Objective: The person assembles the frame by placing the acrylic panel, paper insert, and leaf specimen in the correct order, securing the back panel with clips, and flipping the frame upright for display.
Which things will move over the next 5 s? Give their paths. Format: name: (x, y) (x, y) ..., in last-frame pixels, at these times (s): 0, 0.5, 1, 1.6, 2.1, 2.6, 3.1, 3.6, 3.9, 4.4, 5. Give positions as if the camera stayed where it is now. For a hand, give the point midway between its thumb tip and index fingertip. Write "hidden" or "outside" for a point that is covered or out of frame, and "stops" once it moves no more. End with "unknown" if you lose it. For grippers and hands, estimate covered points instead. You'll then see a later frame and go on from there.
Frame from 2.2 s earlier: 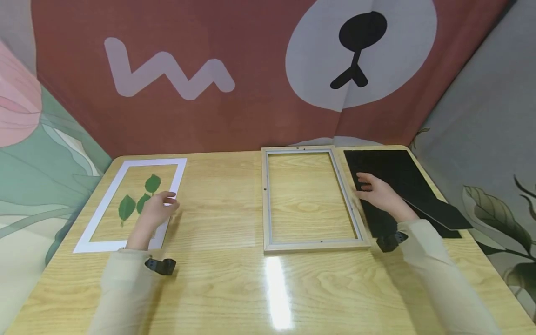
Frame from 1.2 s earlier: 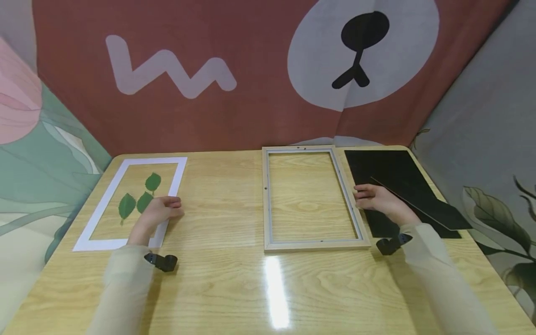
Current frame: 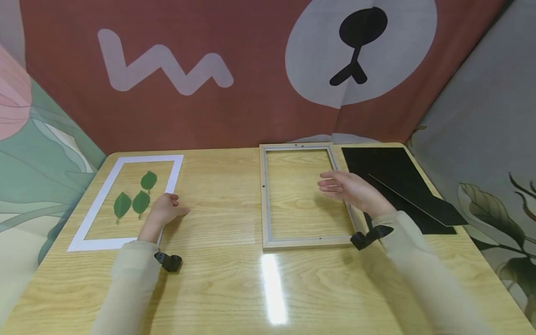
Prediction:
clear acrylic panel: (214, 201) (214, 201) (214, 201) (214, 201) (212, 199) (210, 198) (214, 198) (223, 194) (232, 192) (245, 185) (254, 185)
left hand: (184, 205) (184, 205) (181, 207) (175, 202) (172, 203) (170, 203) (176, 204) (187, 205) (194, 197) (203, 192) (214, 191)
right hand: (327, 174) (266, 191) (257, 200) (262, 197) (257, 196) (253, 199) (249, 202) (256, 194) (271, 189) (291, 188) (303, 190)

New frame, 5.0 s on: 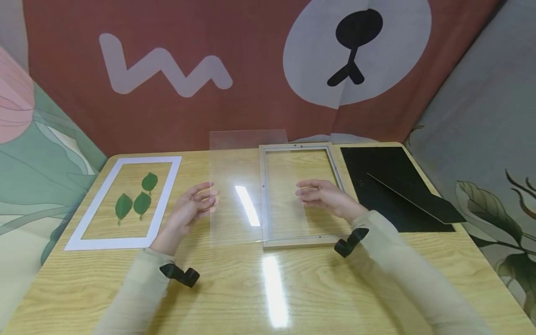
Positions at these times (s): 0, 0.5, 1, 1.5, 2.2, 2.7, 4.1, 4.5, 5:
clear acrylic panel: (254, 185) (259, 189) (262, 190) (266, 191) (272, 192) (276, 191) (290, 192) stops
wooden picture frame: (305, 194) (305, 194) (305, 194) (304, 194) (294, 195) stops
left hand: (214, 191) (219, 193) (223, 194) (227, 194) (233, 195) (237, 193) (255, 191) stops
right hand: (303, 190) (337, 181) (351, 183) (348, 187) (338, 188) stops

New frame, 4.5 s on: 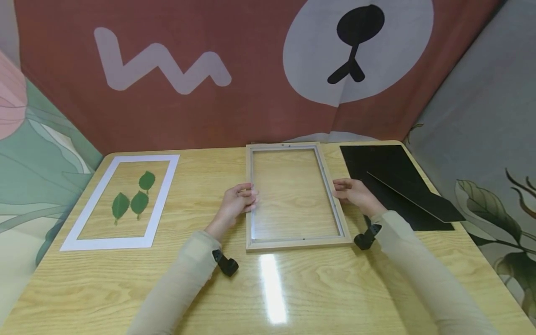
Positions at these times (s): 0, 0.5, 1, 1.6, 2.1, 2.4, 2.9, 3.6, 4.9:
left hand: (256, 191) (257, 192) (254, 191) (255, 193) (254, 194) (253, 194) (253, 194) (211, 195) (78, 210)

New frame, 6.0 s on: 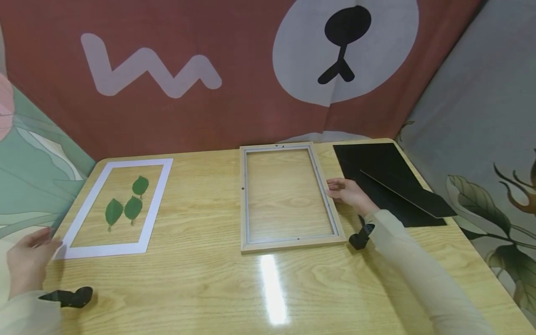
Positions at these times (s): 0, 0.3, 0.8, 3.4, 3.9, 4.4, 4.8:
white paper mat insert: (118, 205) (118, 205) (122, 206) hidden (166, 182) (204, 189) (226, 187)
left hand: (52, 236) (60, 236) (65, 240) unknown

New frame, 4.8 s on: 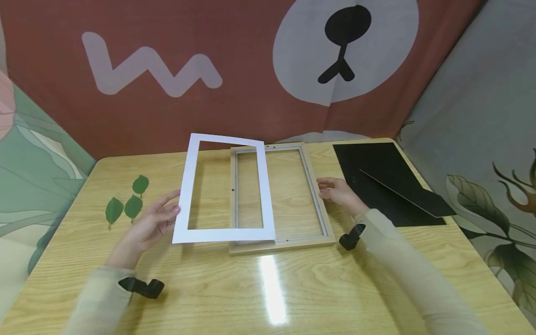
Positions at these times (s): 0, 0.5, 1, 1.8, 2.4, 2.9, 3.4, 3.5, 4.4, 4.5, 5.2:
white paper mat insert: (226, 186) (248, 190) (255, 192) (265, 191) (272, 191) stops
left hand: (183, 201) (208, 204) (218, 205) (227, 203) (234, 202) stops

